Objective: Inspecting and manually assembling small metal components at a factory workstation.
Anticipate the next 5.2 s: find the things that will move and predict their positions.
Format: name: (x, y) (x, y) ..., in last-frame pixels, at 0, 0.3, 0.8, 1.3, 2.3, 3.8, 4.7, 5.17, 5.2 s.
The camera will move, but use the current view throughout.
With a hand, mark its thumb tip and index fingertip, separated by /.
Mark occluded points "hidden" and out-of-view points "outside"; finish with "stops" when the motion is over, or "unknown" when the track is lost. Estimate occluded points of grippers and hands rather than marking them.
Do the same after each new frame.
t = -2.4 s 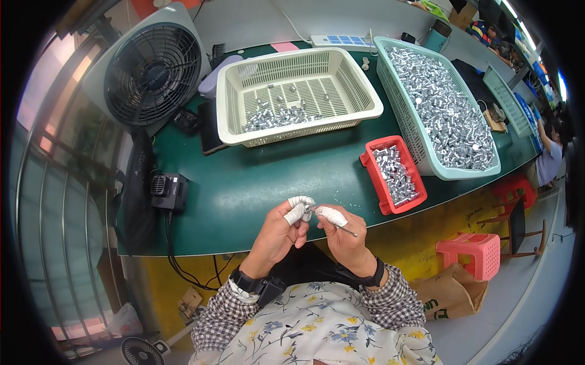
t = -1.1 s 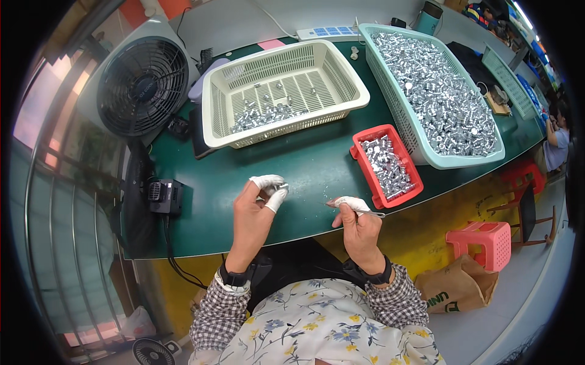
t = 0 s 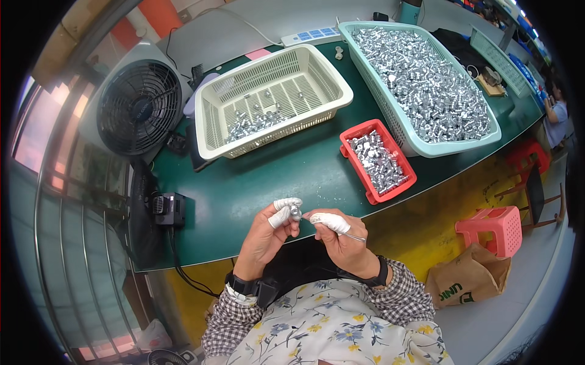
thin metal hand tool: (336, 231) (326, 218) (343, 218) (364, 227) (405, 238) (296, 236) (269, 214) stops
small silver metal component: (295, 213) (292, 219) (274, 204) hidden hidden hidden hidden hidden hidden
left hand: (285, 210)/(296, 204) (285, 214)/(293, 212) (275, 207)/(273, 202) (271, 179)/(267, 170) (422, 172)/(420, 166) (251, 212)/(255, 200) (247, 209)/(252, 198) unknown
right hand: (318, 223)/(314, 218) (309, 218)/(307, 213) (328, 215)/(324, 213) (352, 227)/(353, 222) (391, 240)/(395, 238) (279, 231)/(275, 226) (258, 210)/(257, 206) stops

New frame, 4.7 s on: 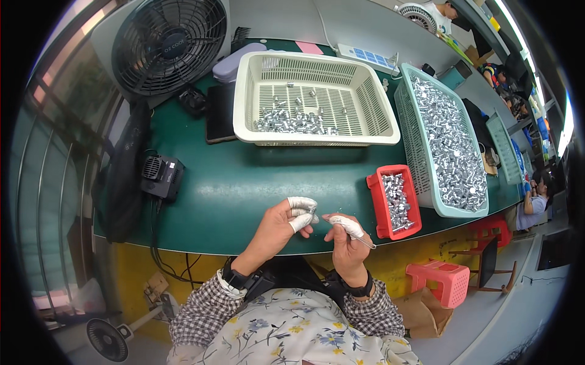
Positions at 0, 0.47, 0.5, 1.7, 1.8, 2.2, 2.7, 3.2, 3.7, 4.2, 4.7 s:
thin metal hand tool: (347, 233) (343, 235) (343, 235) (332, 245) (325, 238) (333, 248) (353, 258) (345, 261) (345, 261) (353, 254) (354, 260)
small silver metal component: (312, 214) hidden hidden (303, 225) (306, 228) (306, 228) (309, 228) (305, 231) (312, 239) (317, 248) (318, 250)
right hand: (335, 226)/(331, 221) (331, 227)/(326, 224) (330, 228)/(326, 224) (311, 233)/(315, 232) (313, 234)/(316, 233) (313, 236)/(318, 235) (346, 252)/(339, 244) (331, 250)/(328, 241) (329, 250)/(328, 243) (335, 249)/(335, 245) (340, 253)/(336, 251)

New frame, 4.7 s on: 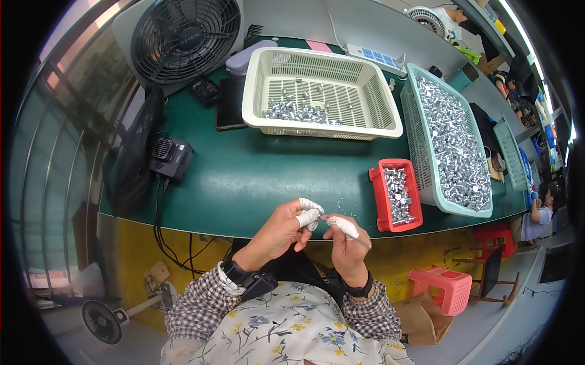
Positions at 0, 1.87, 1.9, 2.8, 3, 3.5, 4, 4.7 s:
thin metal hand tool: (346, 232) (375, 233) (374, 233) (385, 227) (391, 229) (399, 243) (414, 252) (435, 261)
small silver metal component: (313, 222) (335, 210) (335, 210) (314, 193) (314, 189) hidden hidden hidden
left hand: (316, 211)/(321, 214) (330, 201)/(340, 201) (330, 201)/(339, 201) (318, 197)/(317, 189) (318, 199)/(318, 190) (342, 137)/(343, 128) (430, 183)/(431, 179) (443, 196)/(444, 191)
right hand: (332, 223)/(329, 221) (363, 225)/(360, 218) (362, 225)/(358, 218) (374, 221)/(367, 219) (378, 222)/(372, 220) (392, 238)/(383, 237) (405, 249)/(404, 248) (430, 257)/(426, 256)

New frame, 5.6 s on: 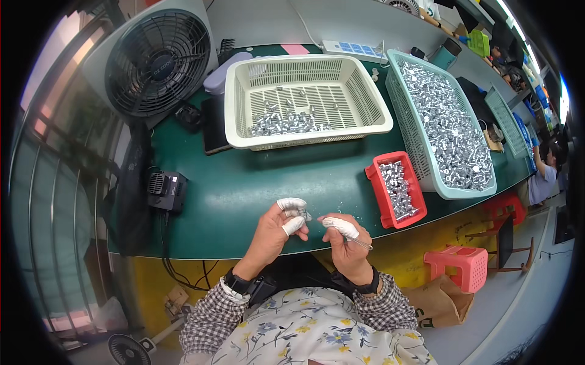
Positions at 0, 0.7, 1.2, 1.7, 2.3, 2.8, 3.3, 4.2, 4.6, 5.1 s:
thin metal hand tool: (345, 235) (333, 225) (336, 224) (365, 227) (364, 229) (356, 227) (374, 234) (354, 242) (357, 236) (367, 223)
small silver metal component: (304, 215) (301, 213) (321, 211) (349, 214) (351, 217) (343, 216) (323, 210) (329, 224) (328, 228) (338, 221)
left hand: (299, 219)/(304, 206) (297, 219)/(302, 205) (319, 219)/(327, 210) (345, 222)/(349, 211) (347, 222)/(352, 211) (338, 222)/(342, 213) (316, 205)/(321, 199) (324, 215)/(333, 216) (327, 219)/(333, 222) (334, 212)/(338, 215)
right hand: (329, 227)/(326, 220) (319, 219)/(315, 215) (327, 217)/(329, 212) (355, 224)/(362, 219) (357, 227)/(363, 223) (347, 225)/(352, 221) (359, 225)/(362, 221) (339, 234)/(344, 227) (341, 233)/(346, 227) (353, 226)/(356, 224)

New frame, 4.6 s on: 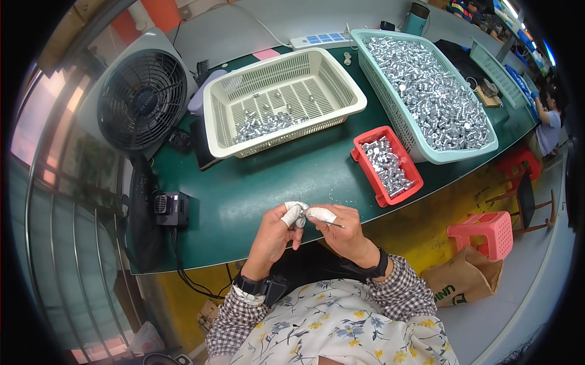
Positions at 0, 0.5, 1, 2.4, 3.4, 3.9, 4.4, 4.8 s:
thin metal hand tool: (325, 221) (337, 206) (358, 207) (339, 224) (374, 217) (387, 226) (404, 242) (430, 237)
small silver metal component: (301, 218) (311, 210) (294, 193) (308, 219) (303, 205) (316, 209) hidden hidden
left hand: (297, 209)/(305, 211) (305, 202)/(311, 204) (296, 199)/(296, 191) (302, 211)/(312, 211) (299, 209)/(300, 201) (310, 206)/(318, 198) (296, 139)/(294, 131) (359, 128)/(360, 120)
right hand: (309, 220)/(312, 214) (322, 212)/(326, 209) (344, 204)/(342, 202) (324, 221)/(323, 215) (355, 216)/(357, 215) (372, 224)/(367, 223) (388, 242)/(387, 241) (417, 234)/(413, 231)

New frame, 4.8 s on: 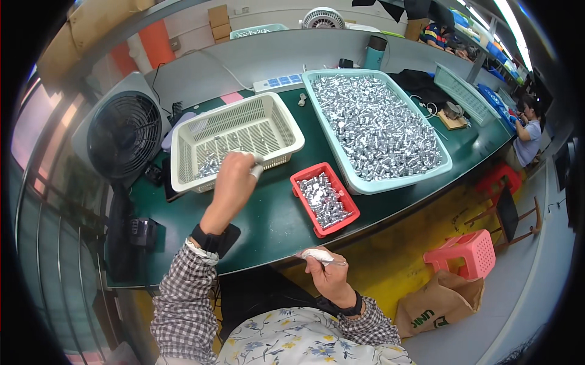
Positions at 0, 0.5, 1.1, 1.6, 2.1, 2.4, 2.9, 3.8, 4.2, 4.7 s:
thin metal hand tool: (323, 260) (345, 261) (365, 255) (306, 247) (221, 246) (210, 243) (211, 239) (211, 246) stops
small silver metal component: hidden hidden (342, 169) (247, 227) (205, 234) (198, 234) (202, 234) (202, 238) (198, 242) (198, 243)
left hand: (257, 169)/(258, 163) (322, 185)/(324, 180) (343, 174)/(343, 166) (243, 229)/(246, 220) (203, 238)/(206, 228) (199, 240)/(202, 231) (204, 240)/(205, 231) (202, 244)/(202, 235) (198, 246)/(196, 235) (199, 248)/(195, 238)
right hand: (307, 257)/(304, 254) (332, 258)/(327, 257) (352, 253)/(351, 251) (295, 249)/(294, 245) (211, 242)/(210, 239) (202, 240)/(202, 237) (205, 237)/(205, 234) (204, 242)/(204, 239) (200, 245)/(200, 243) (203, 247)/(202, 245)

